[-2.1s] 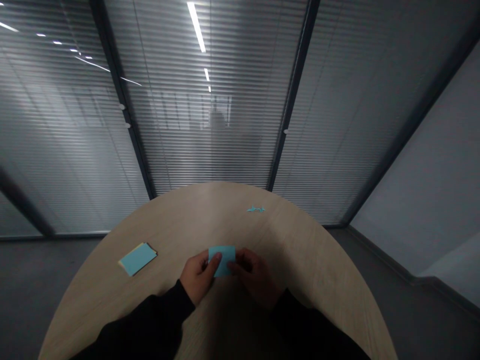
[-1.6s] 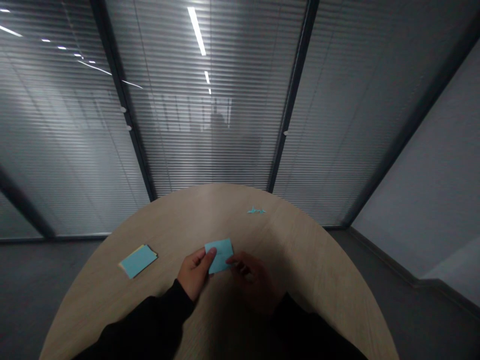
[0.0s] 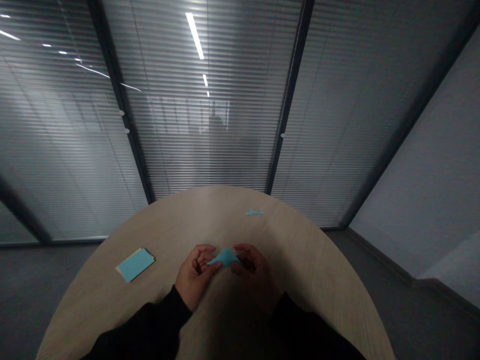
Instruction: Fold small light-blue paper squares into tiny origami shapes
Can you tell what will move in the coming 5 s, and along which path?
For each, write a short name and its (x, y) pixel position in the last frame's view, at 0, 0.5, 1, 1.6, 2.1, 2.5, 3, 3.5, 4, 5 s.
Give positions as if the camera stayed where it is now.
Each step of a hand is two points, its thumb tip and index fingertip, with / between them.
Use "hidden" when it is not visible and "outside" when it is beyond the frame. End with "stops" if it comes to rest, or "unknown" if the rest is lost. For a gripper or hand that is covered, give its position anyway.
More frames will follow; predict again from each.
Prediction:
light-blue paper square: (226, 257) (228, 261) (227, 257) (227, 260) (226, 257) (232, 258) (229, 260) (229, 262) (227, 264) (226, 267)
left hand: (221, 263)/(215, 255) (225, 268)/(221, 272) (221, 261)/(217, 258) (221, 260)/(216, 258) (222, 260)/(220, 262) (227, 269)/(227, 263) (225, 267)/(224, 268) (227, 269)/(225, 270) (225, 266)/(222, 268) (225, 265)/(223, 258)
right hand: (231, 264)/(235, 250) (229, 267)/(229, 270) (231, 263)/(234, 270) (233, 261)/(235, 268) (234, 264)/(236, 270) (233, 265)/(235, 271) (231, 267)/(232, 273) (232, 268)/(228, 256) (232, 266)/(233, 267) (230, 267)/(238, 268)

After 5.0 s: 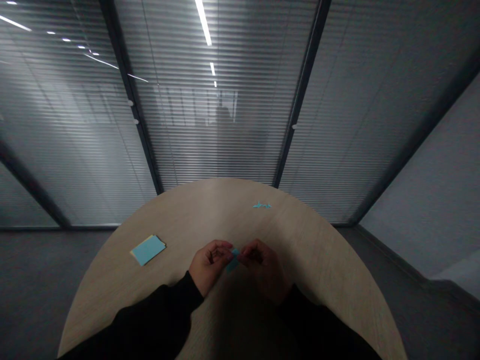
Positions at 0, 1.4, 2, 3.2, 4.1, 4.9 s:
light-blue paper square: (234, 256) (234, 247) (233, 246) (235, 253) stops
left hand: (234, 254)/(232, 247) (233, 252)/(228, 258) (233, 253)/(231, 256) (237, 262)/(235, 264) (235, 258)/(236, 258) (235, 255)/(236, 254)
right hand: (238, 255)/(246, 257) (239, 255)/(243, 240) (240, 252)/(241, 248) (238, 257)/(238, 260) stops

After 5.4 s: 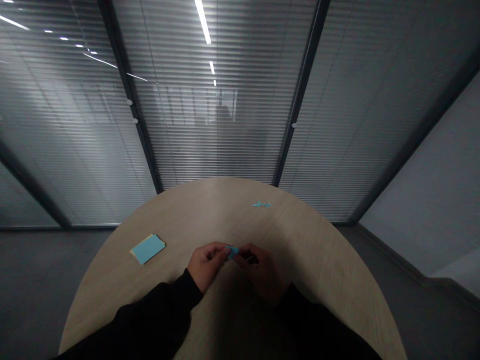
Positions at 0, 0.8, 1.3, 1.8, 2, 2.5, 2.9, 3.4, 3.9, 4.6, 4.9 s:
left hand: (231, 249)/(231, 253) (232, 251)/(227, 261) (235, 257)/(231, 265) (235, 257)/(232, 268) (232, 249)/(233, 265) (233, 252)/(231, 265) (234, 254)/(231, 266) (235, 257)/(230, 267) (232, 253)/(227, 263) (233, 254)/(229, 261) (233, 252)/(230, 260)
right hand: (235, 256)/(237, 259) (233, 261)/(236, 266) (237, 254)/(240, 263) (240, 250)/(243, 259) (240, 250)/(243, 260) (240, 250)/(242, 260) (239, 253)/(240, 260) (239, 254)/(239, 258) (239, 259)/(240, 241) (238, 257)/(237, 249) (238, 257)/(235, 248)

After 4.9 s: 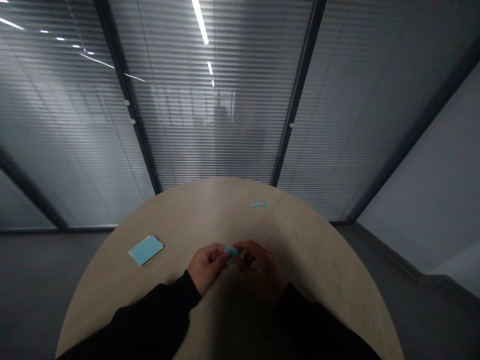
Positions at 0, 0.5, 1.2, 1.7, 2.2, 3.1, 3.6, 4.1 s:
right hand: (237, 257)/(234, 248) (237, 256)/(237, 255) (239, 259)/(231, 258) (237, 262)/(230, 260) (239, 262)/(230, 260) (235, 257)/(240, 261) (234, 260)/(237, 265) (235, 259)/(237, 264)

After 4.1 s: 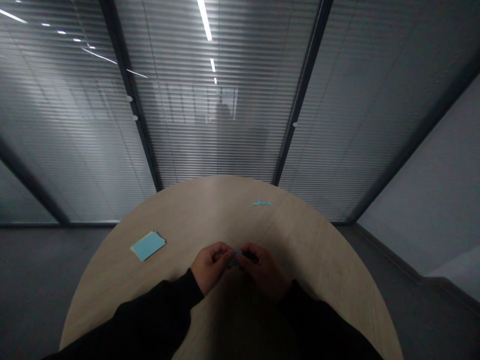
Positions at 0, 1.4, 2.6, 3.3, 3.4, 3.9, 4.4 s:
light-blue paper square: (235, 256) (236, 245) stops
right hand: (236, 256)/(238, 261) (239, 253)/(240, 253) (243, 251)/(244, 253) (242, 250)/(243, 252) (241, 250)/(242, 252) (240, 251)/(242, 250) (241, 250)/(246, 249)

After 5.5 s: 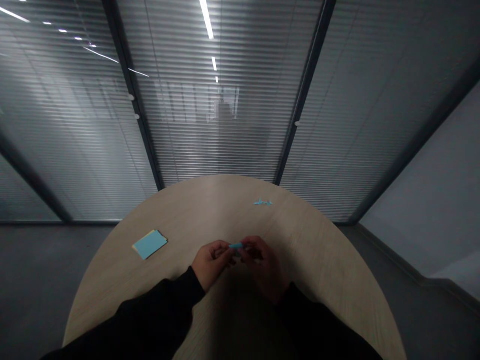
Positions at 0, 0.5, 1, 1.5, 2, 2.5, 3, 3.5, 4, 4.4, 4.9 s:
right hand: (240, 250)/(242, 245) (240, 251)/(238, 245) (241, 252)/(239, 251) (241, 253)/(241, 254) (244, 258)/(236, 256) (244, 257)/(238, 257) (239, 253)/(242, 260) (237, 254)/(239, 260) (243, 244)/(242, 261) (237, 255)/(238, 262) (241, 253)/(239, 249)

